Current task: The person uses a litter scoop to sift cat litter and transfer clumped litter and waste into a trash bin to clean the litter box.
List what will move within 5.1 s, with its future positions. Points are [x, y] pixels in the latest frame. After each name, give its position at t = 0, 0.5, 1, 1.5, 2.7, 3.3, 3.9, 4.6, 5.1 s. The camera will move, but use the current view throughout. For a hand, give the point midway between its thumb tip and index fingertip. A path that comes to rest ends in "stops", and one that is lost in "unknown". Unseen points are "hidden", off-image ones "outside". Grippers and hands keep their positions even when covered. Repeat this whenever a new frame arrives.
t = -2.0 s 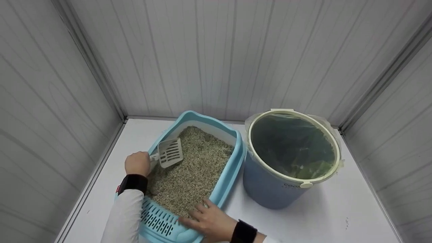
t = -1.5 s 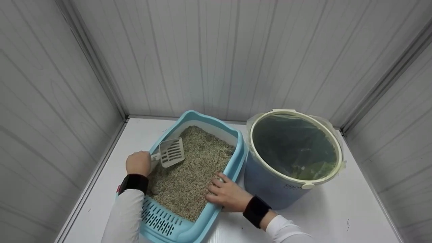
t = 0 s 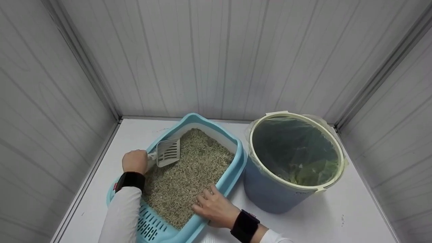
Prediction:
white slotted litter scoop: [167, 153] [168, 152] [167, 153] [167, 156] [159, 172] [154, 177] [155, 175] [157, 173] [157, 172]
blue trash bin with liner: [291, 161] [296, 150] [307, 129] [307, 129] [307, 129] [307, 129] [307, 129] [307, 129] [279, 95]
left hand: [140, 158] [140, 158] [140, 153] [141, 157] [133, 179] [131, 185] [127, 182] stops
right hand: [200, 209] [202, 209] [199, 209] [199, 208] [221, 182] [221, 178] [221, 180] [221, 185] [222, 178]

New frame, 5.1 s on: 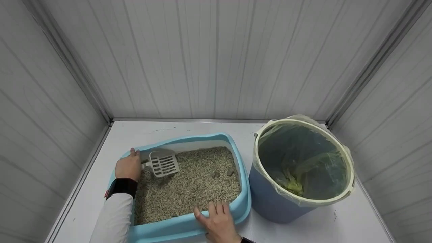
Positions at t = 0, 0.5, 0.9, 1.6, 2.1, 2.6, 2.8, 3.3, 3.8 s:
white slotted litter scoop: [162, 163] [161, 164] [164, 172] [170, 198] [193, 199] [209, 198] [218, 197] [219, 192] [210, 175]
left hand: [135, 154] [135, 155] [139, 175] [146, 200] [171, 200] [192, 199] [200, 198] [199, 195] [184, 184]
right hand: [200, 213] [199, 214] [207, 218] [324, 133] [338, 140] [328, 139] stops

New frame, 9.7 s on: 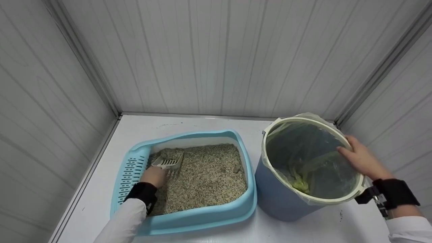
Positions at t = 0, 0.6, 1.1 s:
white slotted litter scoop: [169, 164] [190, 152] hidden
left hand: [160, 178] [172, 170] unknown

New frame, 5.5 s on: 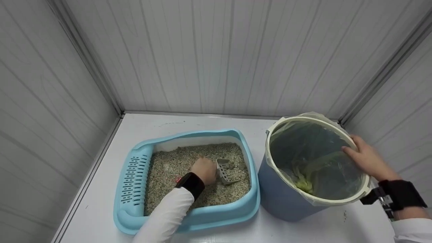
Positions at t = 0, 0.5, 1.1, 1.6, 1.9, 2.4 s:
white slotted litter scoop: [226, 172] [229, 172] [230, 166] [220, 150] [212, 145] hidden
left hand: [209, 172] [209, 173] [209, 172] [199, 162] [192, 159] unknown

